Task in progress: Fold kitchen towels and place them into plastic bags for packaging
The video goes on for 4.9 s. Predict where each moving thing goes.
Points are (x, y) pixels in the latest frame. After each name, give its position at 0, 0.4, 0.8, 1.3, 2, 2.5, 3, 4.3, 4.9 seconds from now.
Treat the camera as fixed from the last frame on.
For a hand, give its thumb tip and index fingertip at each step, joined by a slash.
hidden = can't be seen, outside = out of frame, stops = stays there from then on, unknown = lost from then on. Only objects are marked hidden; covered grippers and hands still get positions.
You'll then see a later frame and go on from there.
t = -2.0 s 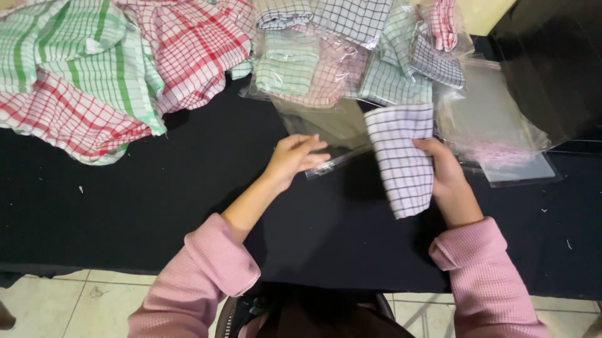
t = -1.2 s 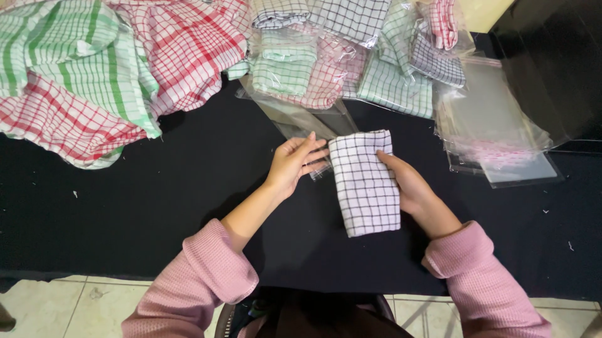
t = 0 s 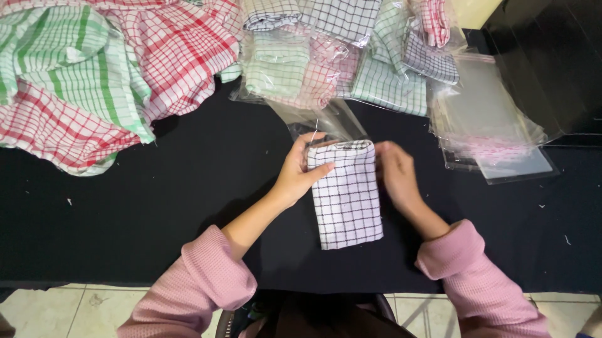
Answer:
white towel with black checks: (345, 194) (346, 198) (346, 198) (346, 198) (338, 190) (352, 184) (355, 190) (332, 147) (334, 148)
clear plastic bag: (318, 117) (321, 115) (325, 100) (335, 101) (332, 98) (324, 118) (323, 112) (280, 108) (296, 134)
left hand: (335, 167)/(324, 135) (336, 169)/(329, 138) (338, 171)/(331, 139) (338, 171)/(332, 139) (331, 152)/(326, 132) (325, 144)/(336, 151) (321, 148)/(334, 131) (311, 139)/(292, 114) (327, 153)/(321, 155)
right hand: (380, 144)/(367, 150) (358, 157)/(354, 134) (353, 156)/(354, 144) (369, 136)/(374, 137) (355, 164)/(389, 121) (362, 155)/(382, 144) (364, 145)/(357, 151) (358, 160)/(356, 151) (359, 154)/(367, 140)

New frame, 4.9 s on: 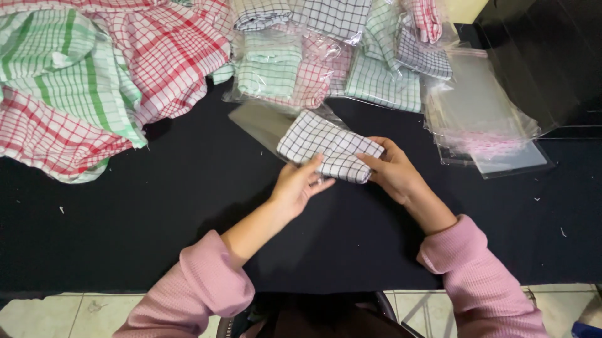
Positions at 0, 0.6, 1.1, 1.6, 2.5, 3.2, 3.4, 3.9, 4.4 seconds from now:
white towel with black checks: (328, 147) (320, 153) (324, 152) (312, 156) (301, 174) (311, 172) (318, 144) (356, 132) outside
clear plastic bag: (290, 134) (288, 144) (296, 145) (306, 157) (307, 178) (313, 174) (321, 146) (356, 134) outside
left hand: (322, 153)/(316, 155) (330, 159)/(324, 162) (348, 199)/(339, 186) (353, 212)/(353, 212) (348, 196)/(342, 157) (284, 152)/(275, 126) (282, 133)/(277, 107) (299, 135)/(292, 124) (278, 129)/(282, 125)
right hand: (354, 153)/(362, 139) (352, 161)/(365, 155) (361, 155)/(366, 151) (348, 161)/(352, 156) (348, 161)/(345, 154) (361, 147)/(366, 136) (387, 128)/(372, 120) (367, 141)/(371, 131) outside

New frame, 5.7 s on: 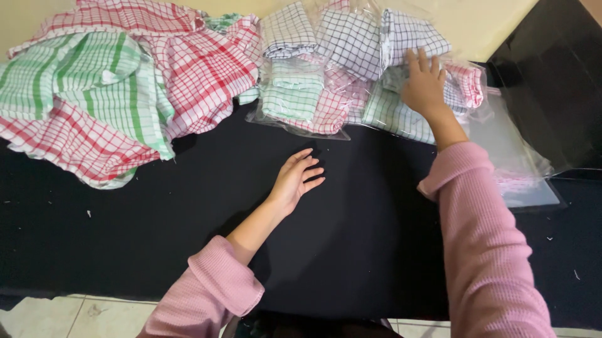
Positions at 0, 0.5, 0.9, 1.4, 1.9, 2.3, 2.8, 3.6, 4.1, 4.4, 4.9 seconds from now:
green and white checked towel: (89, 83) (89, 83) (85, 78) (92, 81) (259, 186) (257, 176) (307, 180) (320, 199) (321, 205) (333, 196) (343, 158)
left hand: (311, 158)/(312, 149) (250, 137)/(245, 126) (162, 119)/(147, 112) (157, 114)/(157, 112) (335, 199)/(333, 195) (278, 185)/(256, 154) (249, 176)/(244, 171) (260, 170)/(276, 169) (217, 200)/(231, 196) (224, 155)/(233, 149) (256, 100)/(227, 65)
right hand: (411, 84)/(409, 50) (391, 199)/(392, 179) (431, 192)/(434, 176) (433, 190)/(439, 175) (433, 193)/(437, 178) (329, 214)/(336, 186) (430, 185)/(415, 181) (400, 157)/(391, 139) (390, 172)/(395, 164) (451, 169)/(450, 162) (440, 107)/(453, 85)

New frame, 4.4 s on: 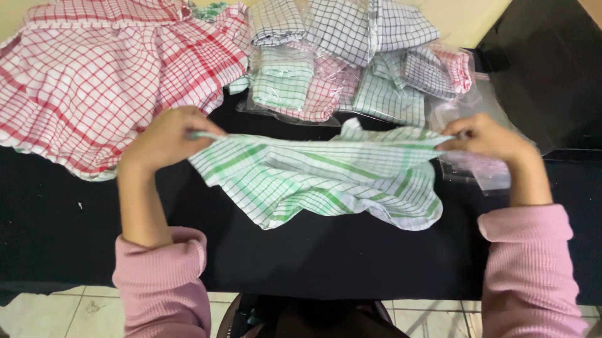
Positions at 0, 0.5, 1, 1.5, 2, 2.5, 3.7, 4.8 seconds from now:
green and white checked towel: (322, 177) (331, 142) (333, 146) (320, 183) (324, 183) (337, 149) (327, 166) (321, 194)
left hand: (214, 141)/(223, 136) (245, 87)/(215, 52) (288, 201)/(287, 198) (242, 168)/(231, 149) (245, 117)/(240, 124) (264, 105)/(252, 72) (235, 260)/(234, 244) (204, 218)/(206, 216)
right hand: (438, 151)/(436, 145) (427, 92)/(439, 69) (409, 166)/(409, 146) (419, 160)/(425, 161) (430, 110)/(429, 120) (401, 92)/(418, 59) (443, 219)/(441, 224) (461, 196)/(456, 191)

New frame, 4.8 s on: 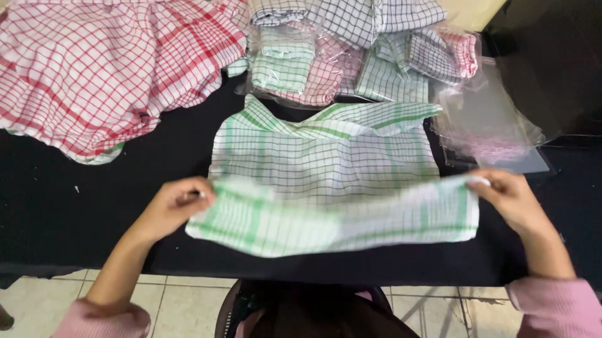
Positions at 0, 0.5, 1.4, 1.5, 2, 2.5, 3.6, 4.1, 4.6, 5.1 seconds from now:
green and white checked towel: (329, 180) (326, 168) (327, 170) (326, 170) (324, 173) (324, 171) (322, 155) (323, 148) stops
left hand: (211, 203)/(213, 201) (217, 173)/(223, 158) (208, 176)/(195, 161) (210, 182)/(191, 166) (227, 164)/(234, 140) (257, 116)/(257, 111) (230, 77)/(232, 74) (282, 111)/(270, 89) (269, 182)/(271, 156) (295, 188)/(289, 153)
right hand: (470, 185)/(465, 179) (433, 150)/(441, 145) (434, 168)/(450, 161) (438, 179)/(452, 166) (438, 160)/(441, 139) (428, 126)/(434, 122) (443, 108)/(441, 107) (394, 111)/(392, 93) (398, 174)/(388, 153) (384, 170)/(383, 149)

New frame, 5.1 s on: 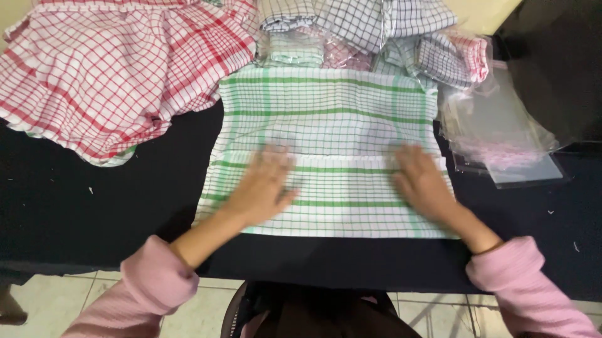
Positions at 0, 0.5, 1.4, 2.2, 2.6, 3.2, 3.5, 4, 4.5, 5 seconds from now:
green and white checked towel: (328, 155) (329, 154) (328, 151) (328, 153) (330, 153) (325, 163) (325, 182) stops
left hand: (303, 193)/(297, 158) (257, 177)/(264, 157) (237, 147)/(228, 149) (261, 207)/(248, 167) (246, 92)/(242, 67) (246, 110)/(234, 108) (222, 194)/(219, 191) (213, 224)/(222, 216) (299, 187)/(303, 175) (252, 169)/(247, 145)
right hand: (392, 175)/(391, 153) (406, 168)/(399, 149) (419, 153)/(424, 153) (403, 189)/(400, 166) (421, 108)/(430, 90) (457, 113)/(449, 110) (450, 202)/(438, 191) (458, 229)/(444, 214) (365, 189)/(355, 166) (408, 166)/(411, 146)

